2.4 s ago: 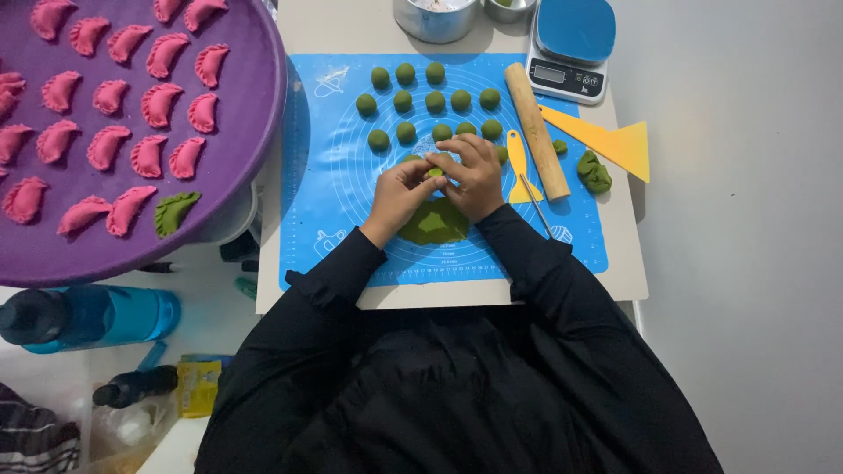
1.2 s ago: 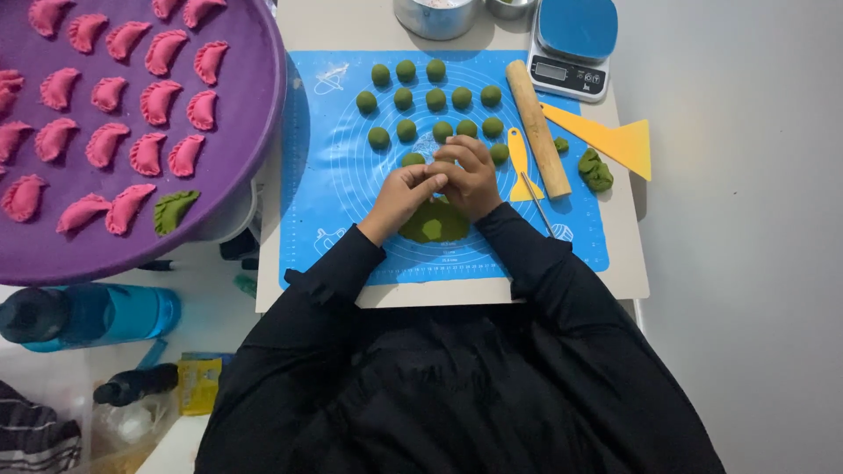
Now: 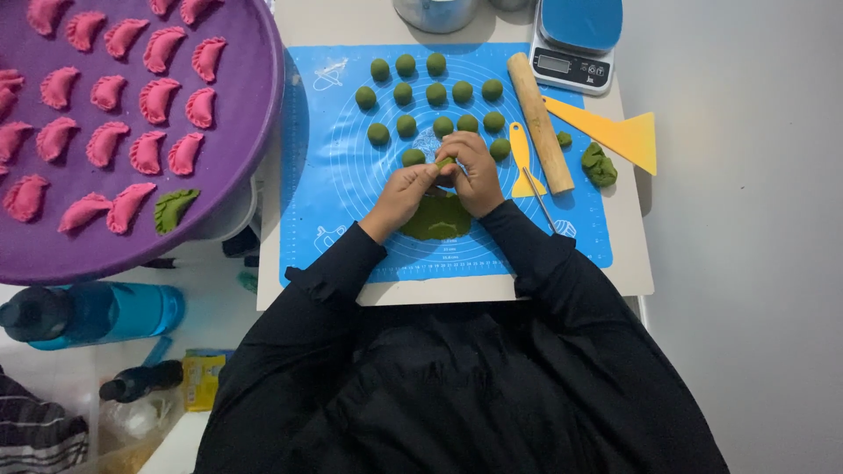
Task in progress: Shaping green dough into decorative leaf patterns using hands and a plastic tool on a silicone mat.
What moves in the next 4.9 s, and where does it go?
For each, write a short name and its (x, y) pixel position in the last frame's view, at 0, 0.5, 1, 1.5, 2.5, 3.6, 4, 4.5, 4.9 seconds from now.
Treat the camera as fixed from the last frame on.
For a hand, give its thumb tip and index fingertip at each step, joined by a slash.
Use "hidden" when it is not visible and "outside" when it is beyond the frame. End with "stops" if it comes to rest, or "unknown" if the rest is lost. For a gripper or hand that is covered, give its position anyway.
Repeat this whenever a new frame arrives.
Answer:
small green filling piece: (445, 163) (442, 167) (439, 168) (436, 170) (429, 169) (428, 166) (427, 164) (451, 212) (438, 215)
left hand: (440, 161)/(455, 182) (439, 169)/(447, 158) (433, 158)/(440, 165) (428, 160)/(443, 180) (440, 169)/(439, 183) (449, 178)/(445, 180) (435, 168)/(431, 182) (405, 172)/(404, 161) (412, 195)/(414, 181)
right hand: (440, 171)/(436, 160) (444, 162)/(430, 150) (417, 190)/(417, 150) (424, 182)/(424, 158) (421, 181)/(422, 153) (426, 174)/(424, 164) (422, 177)/(429, 157) (449, 209)/(446, 202) (435, 202)/(427, 202)

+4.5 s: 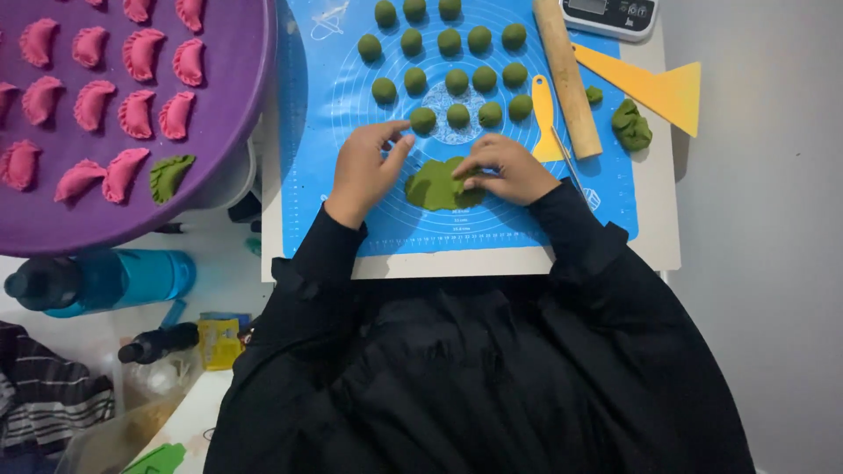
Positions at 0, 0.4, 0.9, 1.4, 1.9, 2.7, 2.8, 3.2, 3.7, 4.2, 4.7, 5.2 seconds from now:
flat green dough wrapper: (441, 186) (441, 186) (456, 185) (457, 188) (454, 194) (425, 201) (425, 201) (426, 187) (424, 188) (431, 189) (421, 177) (490, 149)
small green filling piece: (464, 184) (450, 187) (478, 142) hidden hidden hidden (480, 146) stops
left hand: (413, 139)/(412, 126) (421, 164)/(424, 147) (441, 174)/(438, 155) (450, 169)/(448, 167) (446, 174)/(451, 165) (364, 184)/(372, 169) (367, 185)/(372, 170) (374, 188)/(378, 172) (382, 196)/(386, 180) (376, 193)/(380, 177) (380, 196)/(384, 179) (390, 198)/(395, 183)
right hand: (462, 180)/(458, 172) (446, 172)/(438, 172) (483, 134)/(475, 129) (458, 180)/(463, 159) (467, 189)/(464, 178) (459, 170)/(462, 154) (440, 189)/(441, 176) (432, 205)/(434, 183) (432, 206)/(428, 173) (443, 178)/(452, 162) (419, 187)/(428, 190) (513, 125)/(511, 132)

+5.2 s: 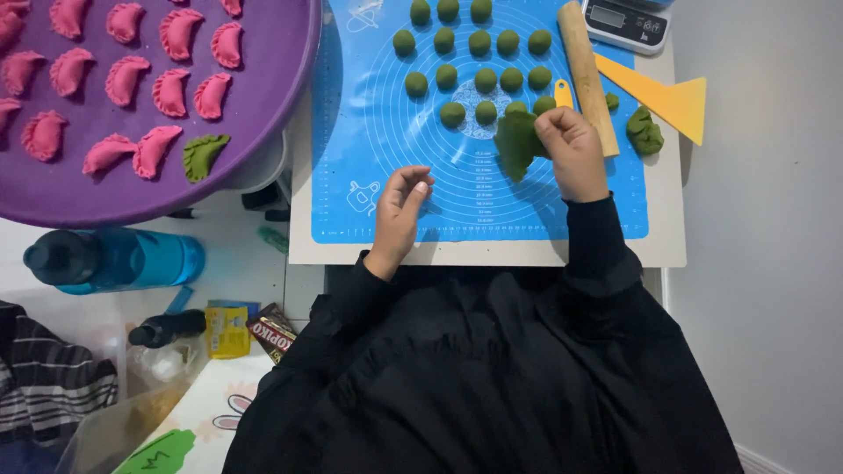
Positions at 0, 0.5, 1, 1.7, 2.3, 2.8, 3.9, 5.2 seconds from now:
flat green dough wrapper: (518, 142) (472, 194) (471, 186) (472, 183) (485, 184) (497, 187) (499, 207) (509, 206)
left hand: (423, 184)/(428, 170) (420, 161)/(476, 160) (426, 164)/(464, 152) (466, 182)/(465, 156) (476, 187)/(484, 165) (500, 193)/(501, 165) (512, 213)/(511, 173) (501, 196)/(514, 187)
right hand: (539, 121)/(536, 127) (478, 215)/(476, 203) (504, 145)/(506, 128) (473, 224)/(472, 185) (492, 197)/(497, 193) (508, 177)/(512, 176) (504, 192)/(509, 193) (510, 198)/(511, 174)

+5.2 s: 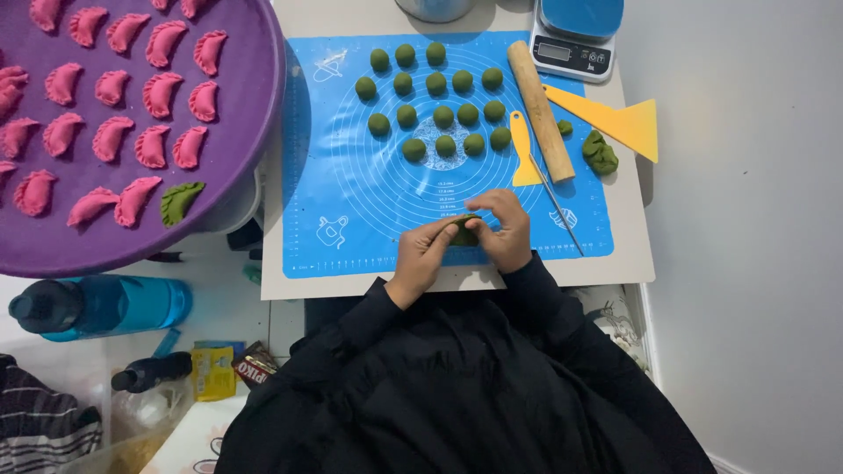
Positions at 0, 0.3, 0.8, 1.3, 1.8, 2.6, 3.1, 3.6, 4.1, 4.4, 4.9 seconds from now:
flat green dough wrapper: (462, 232) (452, 232) (435, 129) (429, 120) (421, 124) (423, 128) (425, 123) (422, 126) (424, 126) (424, 132) (427, 139)
left hand: (455, 223)/(467, 214) (469, 236)/(463, 203) (436, 131)/(435, 133) (417, 119)/(419, 127) (405, 120)/(414, 113) (401, 130)/(414, 129) (416, 127)/(420, 117) (422, 125)/(421, 112) (418, 127)/(425, 123) (430, 143)/(418, 98) (426, 136)/(431, 135)
right hand: (464, 224)/(465, 202) (465, 224)/(466, 224) (425, 97)/(431, 112) (436, 100)/(441, 108) (420, 134)/(438, 122) (435, 120)/(453, 143) (446, 118)/(452, 134) (429, 130)/(452, 135) (427, 128)/(428, 106) (440, 116)/(446, 125) (424, 122)/(432, 130)

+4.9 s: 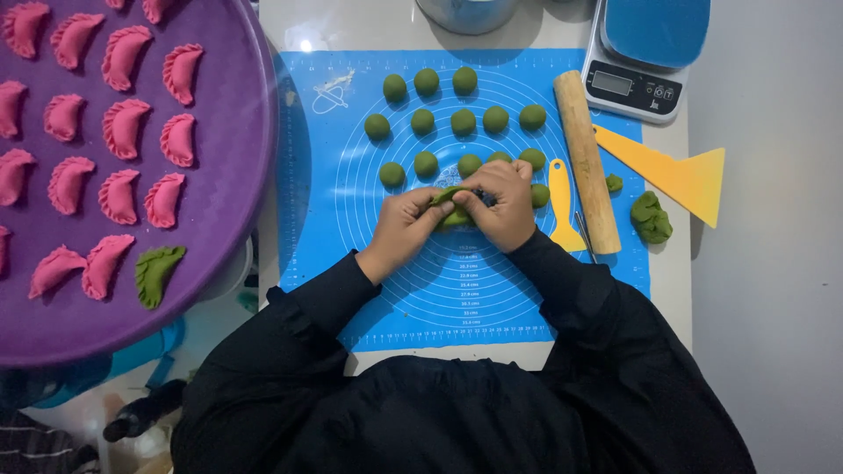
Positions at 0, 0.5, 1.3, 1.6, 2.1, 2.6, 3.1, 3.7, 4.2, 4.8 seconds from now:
flat green dough wrapper: (450, 205) (467, 210) (495, 256) (493, 255) (493, 259) (494, 256) (493, 273) (492, 285) (485, 305) (485, 305)
small yellow plastic scraper: (561, 207) (561, 207) (561, 207) (573, 197) (568, 229) (565, 252) (590, 320) (537, 312) (555, 291) (523, 291)
left hand: (450, 203)/(456, 201) (457, 213)/(458, 212) (502, 315)/(513, 276) (506, 315)/(513, 274) (514, 316)/(515, 274) (508, 314)/(516, 270) (493, 338)/(485, 283) (485, 328)/(470, 275) (482, 326)/(459, 271) (481, 325)/(451, 263)
right hand: (450, 194)/(457, 196) (467, 187)/(463, 186) (548, 215)/(566, 194) (561, 207)/(565, 192) (572, 225)/(565, 202) (569, 245)/(574, 233) (572, 285)/(562, 276) (527, 265)/(521, 269) (535, 249)/(531, 249) (506, 255)/(507, 257)

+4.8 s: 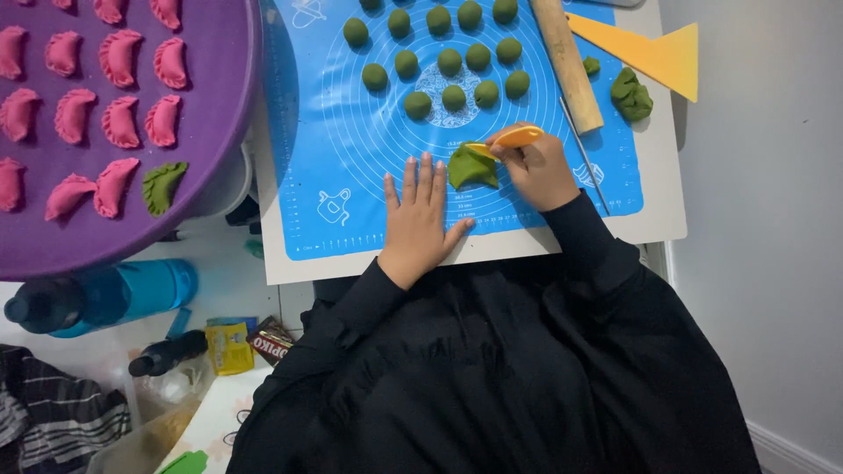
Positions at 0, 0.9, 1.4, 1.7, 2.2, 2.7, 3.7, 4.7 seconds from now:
small yellow plastic scraper: (503, 141) (484, 138) (477, 145) (476, 125) (462, 148) (463, 154) (463, 160) (529, 136)
thin green dough trimming: hidden hidden hidden (456, 145) (464, 142) (472, 138) stops
right hand: (491, 140)/(492, 145) (482, 139)/(478, 147) (476, 140)/(470, 152) (465, 141)/(472, 125) (449, 167)/(453, 126) (455, 158)/(455, 119) (455, 163)/(451, 138) (517, 132)/(517, 85)

